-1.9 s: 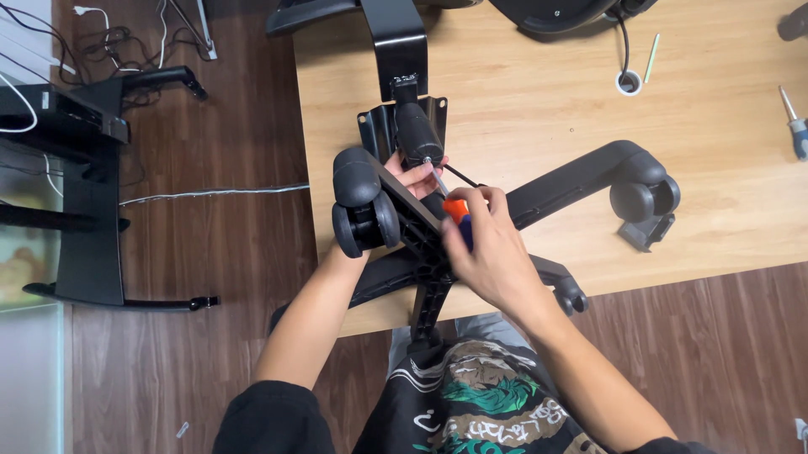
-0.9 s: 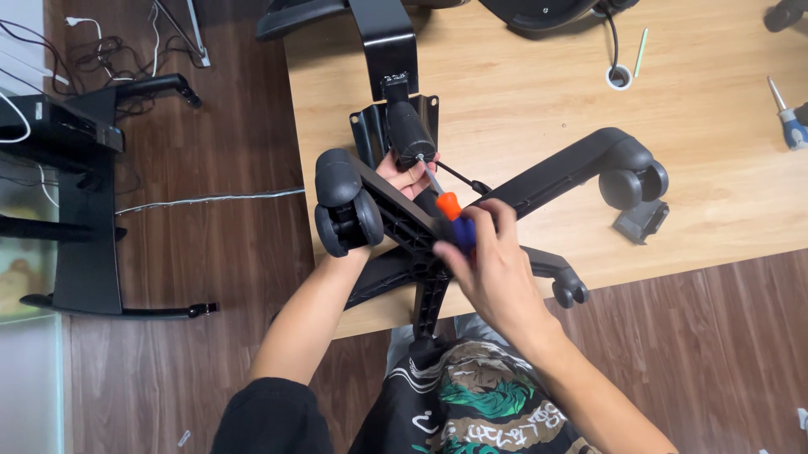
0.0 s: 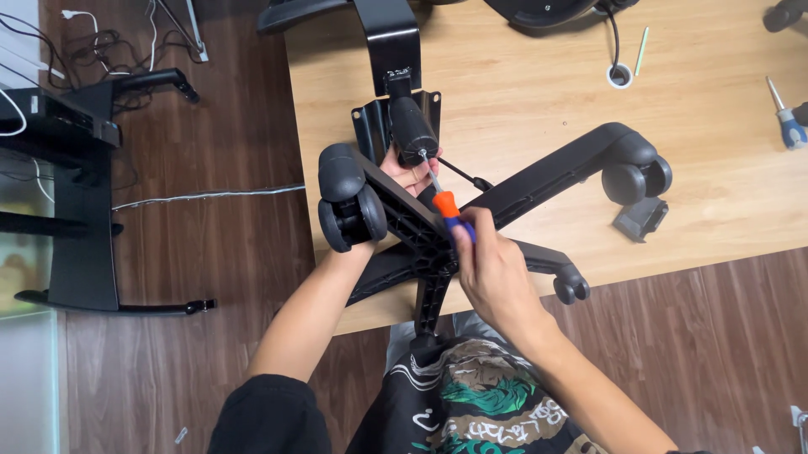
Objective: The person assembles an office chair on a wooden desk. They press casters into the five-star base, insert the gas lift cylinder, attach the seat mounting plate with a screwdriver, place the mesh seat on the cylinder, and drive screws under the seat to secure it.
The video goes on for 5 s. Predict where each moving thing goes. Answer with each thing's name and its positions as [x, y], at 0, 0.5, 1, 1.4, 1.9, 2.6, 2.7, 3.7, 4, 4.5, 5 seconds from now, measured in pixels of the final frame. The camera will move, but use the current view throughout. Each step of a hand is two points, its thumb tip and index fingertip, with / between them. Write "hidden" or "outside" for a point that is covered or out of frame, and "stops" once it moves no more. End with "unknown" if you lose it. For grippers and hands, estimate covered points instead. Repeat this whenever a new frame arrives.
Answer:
orange and blue screwdriver: [446, 204] [452, 203] [447, 207] [443, 205] [453, 201] [454, 194] [454, 196] [451, 191] [460, 181] [519, 83] outside
black wheeled chair base with gas lift and backrest: [428, 202] [430, 202] [429, 200] [428, 200] [431, 200] [428, 197] [430, 198] [430, 192] [433, 186] [443, 189] [443, 189]
left hand: [428, 164]/[421, 134] [428, 164]/[421, 135] [427, 162]/[420, 134] [427, 160]/[422, 135] [429, 160]/[423, 133] [425, 157]/[418, 130] [427, 157]/[419, 129] [425, 147]/[426, 127] [423, 145]/[423, 122] [316, 35]/outside outside
right hand: [459, 236]/[468, 218] [466, 231]/[476, 215] [453, 241]/[465, 218] [460, 227]/[464, 242] [455, 237]/[483, 221] [459, 224]/[476, 207] [455, 226]/[477, 196] [452, 208]/[468, 199] [466, 202]/[481, 183] [514, 120]/[523, 73] [762, 54]/outside

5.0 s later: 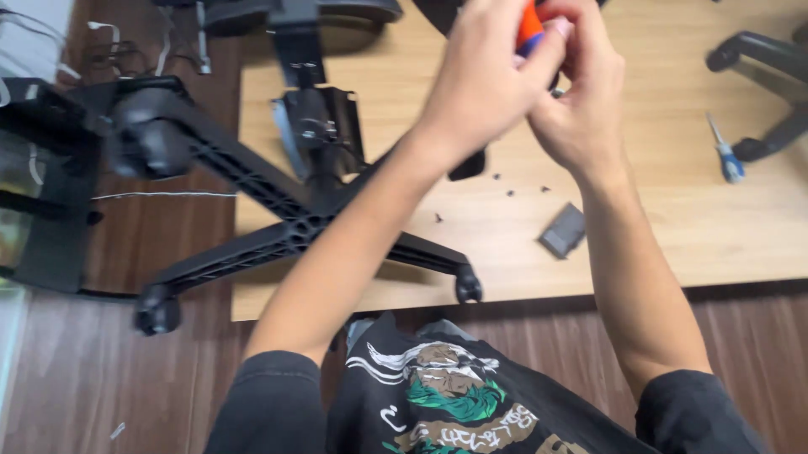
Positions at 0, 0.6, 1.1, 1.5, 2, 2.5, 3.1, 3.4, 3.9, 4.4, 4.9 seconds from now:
orange and blue screwdriver: [528, 25] [541, 201] [532, 212] [526, 244] stops
black wheeled chair base with gas lift and backrest: [322, 183] [322, 183] [322, 183] [322, 183] [317, 187] [336, 189] [363, 157] [374, 181] [385, 195] [377, 202] [383, 201]
left hand: [558, 27]/[545, 0] [534, 208]/[529, 190] [540, 210]/[544, 204] [487, 238]/[469, 239] [400, 206]/[379, 169] [381, 203]/[352, 175] [321, 223]/[290, 210] [309, 264]/[266, 246] [320, 272]/[313, 271] [326, 278]/[318, 275] [400, 278]/[369, 276]
right hand: [506, 59]/[535, 23] [535, 209]/[534, 206] [519, 211]/[536, 207] [459, 148]/[462, 135] [354, 123]/[358, 102] [354, 125]/[348, 123] [286, 85]/[295, 73] [318, 119]/[318, 110] [336, 126]/[332, 120] [319, 127]/[322, 123] [325, 137]/[331, 134]

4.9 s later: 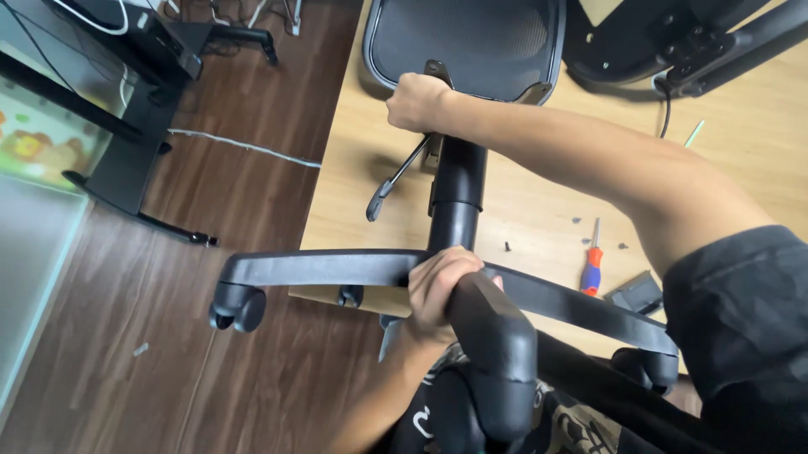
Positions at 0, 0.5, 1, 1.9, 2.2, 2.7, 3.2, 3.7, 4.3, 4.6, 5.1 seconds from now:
black wheeled chair base with gas lift and backrest: [457, 195] [460, 195] [466, 210] [468, 215] [444, 220] [447, 217] [461, 207] [505, 203] [498, 202] [497, 176] [526, 147]
black chair seat with armrests: [650, 28] [650, 28] [650, 28] [650, 28] [650, 28] [650, 28] [650, 28] [650, 28] [650, 28] outside outside
left hand: [499, 274]/[474, 263] [499, 285]/[476, 275] [500, 304]/[480, 296] [472, 337]/[455, 310] [465, 337]/[447, 305] [461, 342]/[451, 314] [428, 361]/[458, 331] [398, 338]/[447, 334] [436, 159]/[427, 148] [429, 157]/[422, 150] [443, 141]/[438, 140]
right hand: [415, 116]/[421, 116] [421, 128]/[424, 127] [418, 139]/[423, 137] [463, 145]/[477, 116] [473, 151]/[503, 149] [470, 142]/[502, 143] [465, 153]/[495, 149] [468, 153]/[493, 147] [530, 111]/[528, 109] outside outside

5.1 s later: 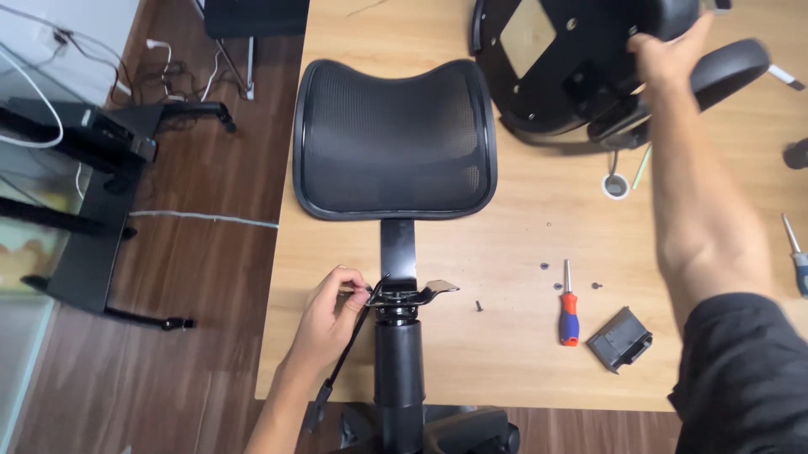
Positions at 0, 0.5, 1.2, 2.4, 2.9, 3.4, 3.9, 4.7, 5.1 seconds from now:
black wheeled chair base with gas lift and backrest: [399, 372] outside outside outside outside [380, 439] [391, 424] [376, 392] [376, 392]
black chair seat with armrests: [574, 44] [577, 70] [646, 69] [397, 198] [401, 208] [395, 195] [390, 202] [321, 202] [355, 201]
left hand: [365, 289]/[360, 288] [384, 294]/[384, 291] [366, 268]/[373, 253] [299, 221]/[284, 209] [325, 274]/[321, 253] [364, 273]/[364, 271] [369, 283]/[370, 278] [446, 225]/[431, 161] [464, 280]/[461, 227]
right hand: [630, 48]/[690, 9] [633, 85]/[692, 58] [799, 87]/outside [539, 176]/[565, 125] [531, 179]/[550, 131] [523, 164]/[541, 112] [521, 167]/[519, 120] [516, 187]/[512, 152] [434, 167]/[474, 112]

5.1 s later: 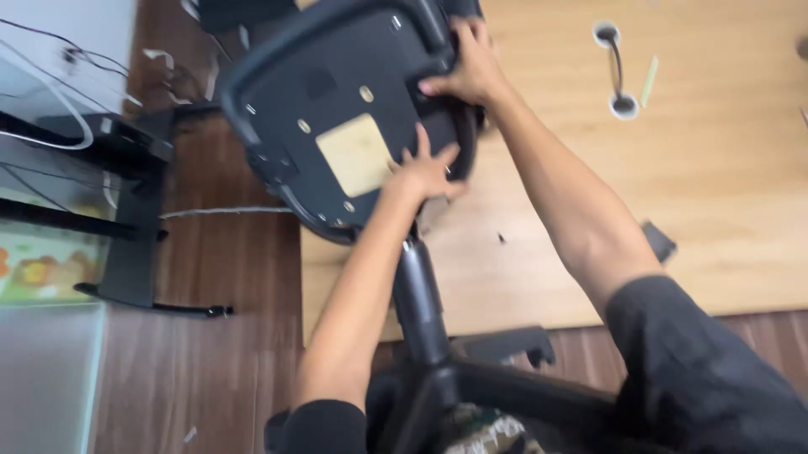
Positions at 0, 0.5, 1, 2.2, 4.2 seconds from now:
black wheeled chair base with gas lift and backrest: [415, 290] [415, 290] [415, 290] [408, 296] [393, 262]
black chair seat with armrests: [347, 120] [342, 111] [346, 116] [362, 112] [347, 106]
left hand: [467, 189]/[456, 140] [451, 131]/[444, 120] [349, 367]/[359, 334] [418, 411]/[450, 387] [345, 349]/[362, 319]
right hand: [420, 79]/[454, 10] [436, 65]/[456, 21] [438, 66]/[458, 24] [464, 72]/[476, 58] [452, 57]/[461, 66]

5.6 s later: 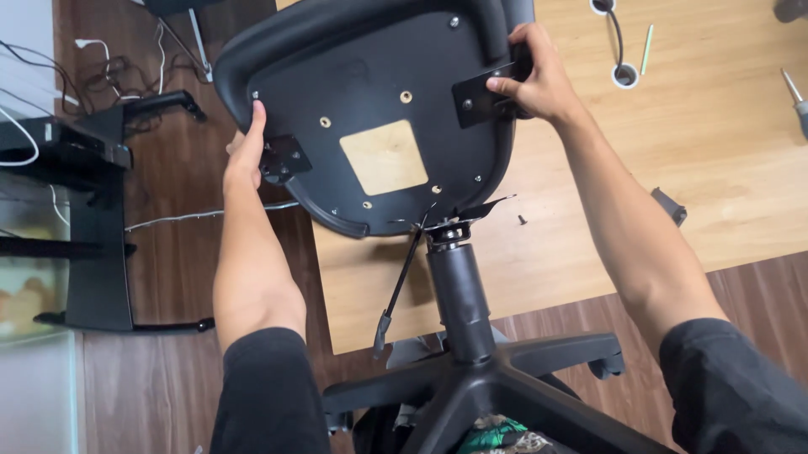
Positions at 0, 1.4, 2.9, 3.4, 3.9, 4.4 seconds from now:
black chair seat with armrests: [372, 116] [451, 137] [462, 98] [452, 95] stops
small black screw: [521, 219] [521, 219] [530, 203] [543, 179] [529, 168] [533, 166]
left hand: [261, 102]/[253, 113] [330, 166]/[279, 103] [468, 84]/[504, 5] [531, 151]/[540, 127] [508, 185]/[514, 162] [471, 103]/[509, 21]
right hand: [490, 85]/[516, 41] [578, 149]/[586, 118] [519, 216]/[529, 199] [529, 194]/[528, 189] [512, 180]/[513, 175] [510, 177]/[517, 168]

